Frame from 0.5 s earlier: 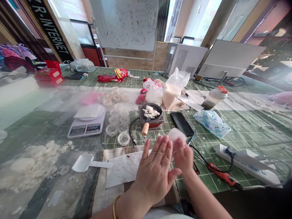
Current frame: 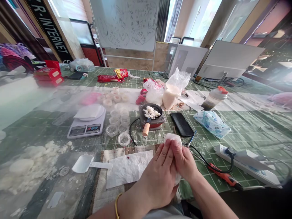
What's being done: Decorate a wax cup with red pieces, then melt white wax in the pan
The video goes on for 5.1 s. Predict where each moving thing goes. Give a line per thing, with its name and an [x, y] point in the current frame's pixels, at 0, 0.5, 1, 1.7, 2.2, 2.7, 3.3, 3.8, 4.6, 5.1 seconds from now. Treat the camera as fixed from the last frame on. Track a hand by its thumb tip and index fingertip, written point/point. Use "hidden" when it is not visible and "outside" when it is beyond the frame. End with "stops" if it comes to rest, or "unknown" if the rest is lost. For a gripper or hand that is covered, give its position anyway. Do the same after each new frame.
crumpled white wipe: [173, 142] [162, 167] [157, 153] [173, 192] [190, 166] [181, 165] [167, 164] [179, 165] [183, 174] [170, 165]
thin blue stirring tool: [192, 139] [192, 139] [192, 139] [192, 139] [192, 139] [192, 139] [192, 139] [194, 137] [193, 98] [171, 102]
left hand: [176, 180]/[182, 150] [158, 152]/[172, 145] [166, 157]/[164, 163] [172, 192]/[180, 184] [155, 179]/[163, 177] [145, 180]/[152, 176] [144, 178]/[151, 177] [180, 183]/[182, 164] [183, 178]/[188, 169] [143, 139]/[134, 148]
right hand: [172, 143]/[169, 156] [186, 186]/[162, 145] [163, 153]/[158, 151] [174, 160]/[163, 167] [194, 153]/[190, 139] [191, 159]/[186, 153] [175, 171]/[167, 163] [197, 141]/[193, 142] [198, 95]/[198, 95] [176, 95]/[175, 99]

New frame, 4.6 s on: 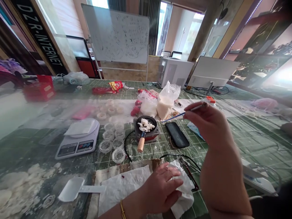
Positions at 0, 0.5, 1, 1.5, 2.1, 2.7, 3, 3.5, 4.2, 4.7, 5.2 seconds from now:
crumpled white wipe: [182, 190] [168, 176] stops
thin blue stirring tool: [182, 114] [164, 116] [159, 116] [157, 115] [158, 114] [160, 114] [158, 116] [154, 116] [154, 117] [157, 116] [156, 118]
left hand: [181, 197]/[186, 186] [138, 156]/[129, 166] [134, 141]/[136, 139] [129, 139]/[136, 137] [134, 144]/[138, 140] [133, 143]/[138, 139] [133, 143]/[137, 139] [133, 143]/[137, 139] [132, 142]/[137, 138] stops
right hand: [187, 112]/[187, 111] [168, 111]/[167, 114] [164, 114]/[162, 116] [160, 113]/[158, 115] [160, 113]/[158, 114] [164, 112]/[162, 114] [161, 114]/[159, 117] [158, 115]/[155, 117] [157, 115]/[155, 117] [159, 115]/[157, 117] [162, 115]/[160, 118]

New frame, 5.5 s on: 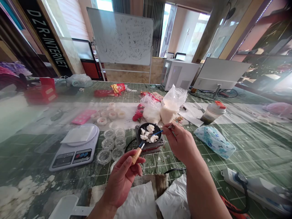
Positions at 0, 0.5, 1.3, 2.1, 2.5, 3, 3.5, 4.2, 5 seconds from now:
left hand: [131, 157]/[137, 151] [132, 157]/[137, 152] [131, 157]/[136, 152] [131, 157]/[136, 152] [132, 160]/[137, 152] [132, 163]/[136, 151] [135, 165]/[136, 153] stops

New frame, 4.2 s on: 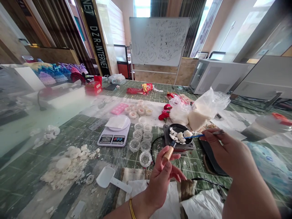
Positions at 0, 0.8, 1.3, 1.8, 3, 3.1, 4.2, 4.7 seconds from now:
thin blue stirring tool: [201, 136] [202, 136] [200, 136] [198, 133] [201, 134] [199, 133] [188, 132] [195, 131]
right hand: [207, 133]/[205, 134] [207, 133]/[204, 134] [206, 133]/[203, 135] [205, 132]/[202, 133] [207, 132]/[203, 134] [208, 132]/[203, 135] [198, 132]/[192, 133] [201, 129]/[195, 128]

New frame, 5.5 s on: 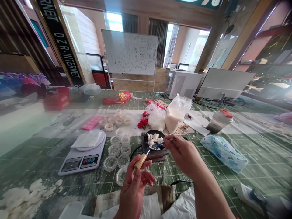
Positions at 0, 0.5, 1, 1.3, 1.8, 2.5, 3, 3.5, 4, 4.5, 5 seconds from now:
thin blue stirring tool: [162, 144] [172, 142] [170, 141] [170, 141] [170, 137] [162, 136] [170, 141] [166, 142] [167, 141] [170, 136] [169, 135]
right hand: [169, 141]/[166, 144] [176, 138]/[173, 141] [175, 138]/[172, 141] [176, 137]/[173, 140] [176, 135]/[173, 138] [166, 136]/[162, 136] [175, 137]/[172, 140] [171, 139]/[167, 142] [173, 138]/[170, 142] [175, 135]/[172, 138] [174, 134]/[171, 136]

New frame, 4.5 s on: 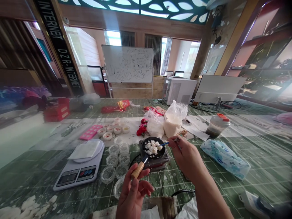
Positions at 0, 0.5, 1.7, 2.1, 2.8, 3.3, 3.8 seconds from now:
thin blue stirring tool: [167, 142] [165, 142] [165, 142] [165, 149] [172, 141] [172, 145] [175, 141]
right hand: [172, 141]/[169, 145] [170, 140]/[168, 143] [169, 141]/[166, 143] [170, 144]/[167, 148] [177, 140]/[175, 142] [178, 141]/[175, 143] [179, 139]/[177, 140]

